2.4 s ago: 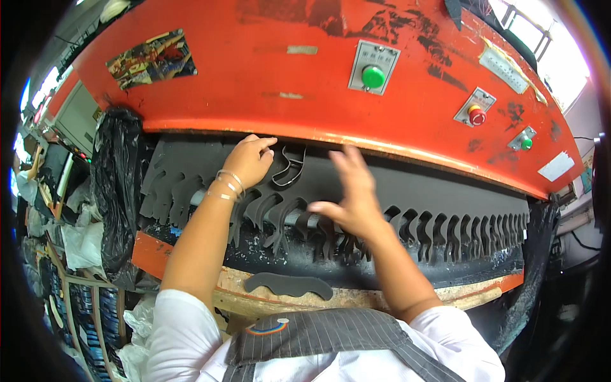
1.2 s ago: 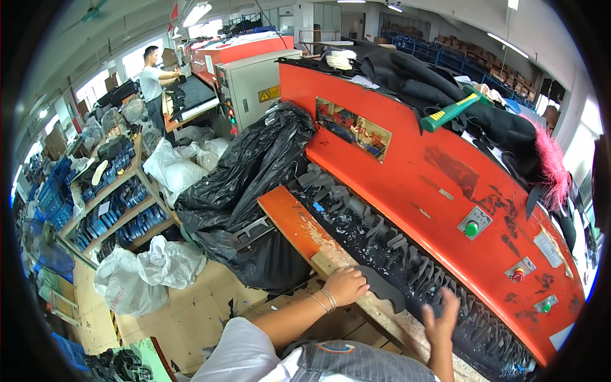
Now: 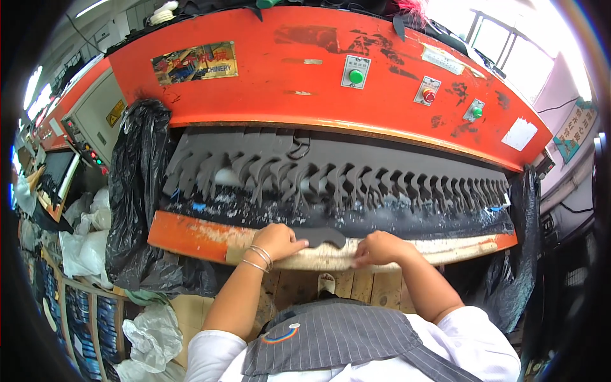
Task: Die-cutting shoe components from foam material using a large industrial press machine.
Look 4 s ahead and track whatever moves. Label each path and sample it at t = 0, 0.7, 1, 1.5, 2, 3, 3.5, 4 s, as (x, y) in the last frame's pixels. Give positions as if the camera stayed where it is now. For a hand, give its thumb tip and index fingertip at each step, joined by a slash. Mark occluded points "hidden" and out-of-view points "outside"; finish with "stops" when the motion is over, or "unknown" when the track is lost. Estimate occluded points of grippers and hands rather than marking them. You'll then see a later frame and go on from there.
wavy steel cutting die: (299, 148) (303, 146) (324, 136) (322, 147) (325, 156) hidden hidden hidden
sliding press table with wooden edge: (331, 222) (329, 254) (329, 254) (329, 254) (329, 254) (340, 208) (337, 211) (332, 210)
left hand: (306, 239)/(291, 242) (309, 166)/(301, 149) (303, 152)/(311, 143) (305, 151)/(314, 143) (314, 143)/(312, 132) (316, 247)/(309, 250) (311, 265)/(306, 261) (298, 250)/(292, 247)
right hand: (356, 267)/(362, 257) (312, 153)/(312, 150) (326, 148)/(326, 146) (315, 182)/(327, 153) (367, 171)/(386, 136) (372, 226)/(378, 204) (358, 279)/(363, 259) (354, 266)/(365, 251)

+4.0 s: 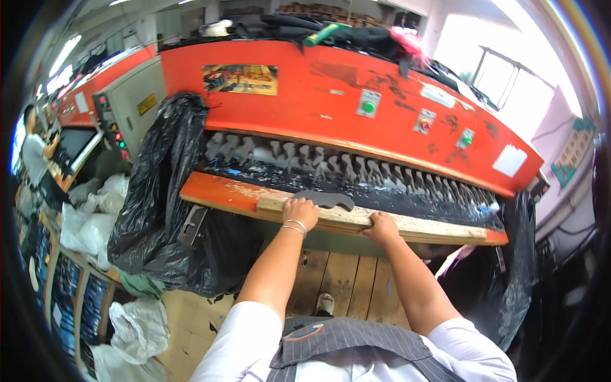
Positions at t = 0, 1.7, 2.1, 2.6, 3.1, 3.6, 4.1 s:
wavy steel cutting die: hidden (355, 123) (357, 125) (375, 121) hidden hidden hidden
sliding press table with wooden edge: (344, 194) (347, 198) (356, 194) (397, 161) (382, 179) (374, 179) (375, 188)
large dark grey foam sheet: (348, 167) (348, 167) (355, 164) (371, 160) stops
left hand: (316, 206)/(309, 208) (340, 141)/(346, 139) (338, 140)/(343, 138) (382, 93)/(379, 96) (377, 201)/(371, 204) (371, 214)/(365, 212) (358, 206)/(349, 209)
right hand: (362, 234)/(372, 222) (348, 162)/(357, 142) (346, 160)/(355, 142) (477, 116)/(483, 114) (399, 165)/(403, 145) (393, 227)/(394, 201) (381, 228)/(394, 214)

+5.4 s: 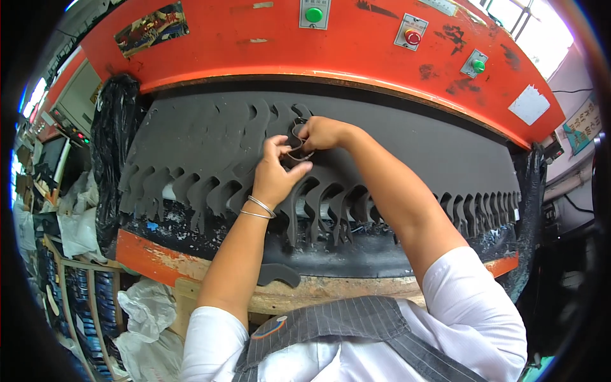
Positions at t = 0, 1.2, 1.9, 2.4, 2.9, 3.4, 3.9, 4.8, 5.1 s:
wavy steel cutting die: (299, 141) (329, 146) hidden hidden hidden hidden (327, 132) (347, 145) (347, 142)
sliding press table with wooden edge: (320, 260) (328, 262) (360, 240) (358, 231) (351, 248) (346, 239) (340, 256) stops
large dark grey foam sheet: (325, 167) (329, 175) (352, 172) stops
left hand: (307, 167)/(286, 138) (299, 144)/(308, 129) (339, 140)/(322, 153) (299, 277)/(296, 262) (303, 266)/(296, 258) (304, 255)/(294, 250) (322, 176)/(314, 166) (323, 150)/(332, 136) (323, 149)/(331, 135)
right hand: (309, 150)/(306, 150) (317, 184)/(335, 142) (503, 137)/(522, 134) (295, 328)/(282, 305) (371, 280)/(376, 260) (366, 270)/(377, 250) (346, 198)/(346, 184) (354, 167)/(344, 154) (334, 191)/(349, 148)

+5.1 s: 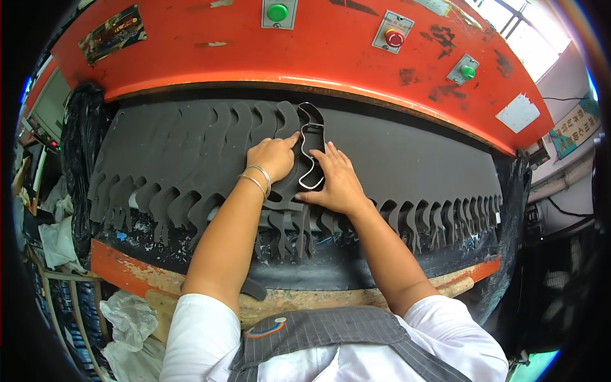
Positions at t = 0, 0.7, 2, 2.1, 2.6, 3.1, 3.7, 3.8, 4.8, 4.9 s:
wavy steel cutting die: (311, 145) (331, 166) (331, 166) (331, 166) (331, 166) (325, 144) (360, 110) (353, 111) (331, 158) (348, 153)
sliding press table with wooden edge: (301, 272) (301, 272) (352, 255) (357, 260) (374, 260) (355, 272) (355, 272) (355, 272) (320, 263) (323, 267)
large dark grey foam sheet: (301, 170) (301, 170) (301, 170) (301, 170) (301, 170) (301, 170) (301, 170) (301, 170) (317, 177) (343, 162)
left hand: (287, 152)/(296, 136) (263, 63)/(257, 73) (304, 299)/(293, 283) (307, 308)/(297, 290) (314, 301)/(298, 287) (310, 176)/(299, 159) (310, 150)/(309, 128) (305, 146)/(308, 125) (307, 146)/(305, 129) (298, 137)/(296, 126)
right hand: (299, 197)/(314, 150) (515, 132)/(525, 117) (359, 291)/(372, 279) (356, 294)/(373, 279) (358, 297)/(376, 275) (317, 174)/(319, 155) (356, 123)/(349, 121) (347, 132)/(342, 126) (324, 187)/(341, 141) (376, 163)/(399, 128)

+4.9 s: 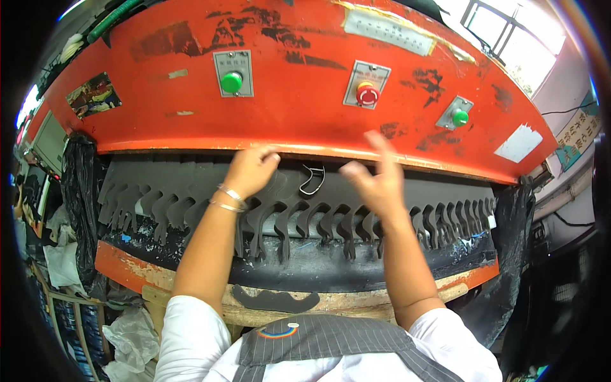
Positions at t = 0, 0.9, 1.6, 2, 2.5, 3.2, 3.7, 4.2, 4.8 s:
wavy steel cutting die: (312, 179) (312, 179) (312, 179) (312, 179) (312, 179) (340, 137) (342, 150) (341, 166) hidden
sliding press table with wooden edge: (301, 274) (316, 240) (331, 247) (334, 242) (336, 260) stops
left hand: (276, 154)/(276, 145) (309, 297)/(302, 289) (303, 275)/(294, 273) (306, 270)/(294, 272) (320, 179)/(309, 162) (314, 155)/(317, 146) (314, 160)/(321, 150) (315, 161)/(313, 149) (298, 193)/(284, 196)
right hand: (345, 169)/(368, 135) (329, 309)/(331, 278) (354, 289)/(366, 271) (357, 288)/(368, 270) (336, 184)/(334, 170) (341, 156)/(337, 152) (331, 196)/(341, 157) (346, 183)/(364, 138) (422, 141)/(441, 122)

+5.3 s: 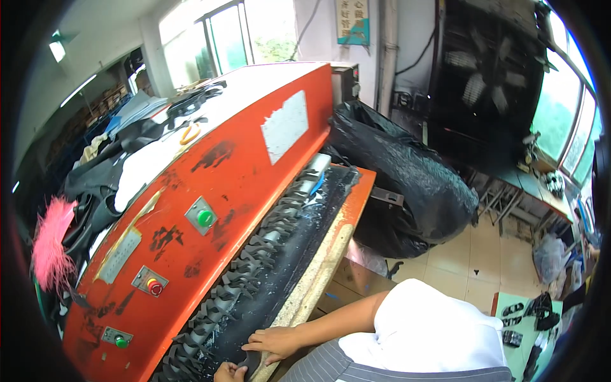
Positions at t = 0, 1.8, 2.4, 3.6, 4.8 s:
wavy steel cutting die: hidden (191, 300) (212, 281) hidden hidden
wavy grey foam cutout: (250, 361) (261, 367) stops
sliding press table with wooden edge: (282, 282) (282, 282) (282, 282) (282, 282) (254, 308)
left hand: (244, 368)/(235, 368) (207, 311)/(196, 314) (209, 297)/(201, 284) (145, 335)/(154, 342) (270, 342)/(269, 347)
right hand: (270, 363)/(245, 348) (206, 300)/(204, 297) (226, 292)/(216, 287) (221, 202)/(232, 168) (315, 307)/(306, 294)

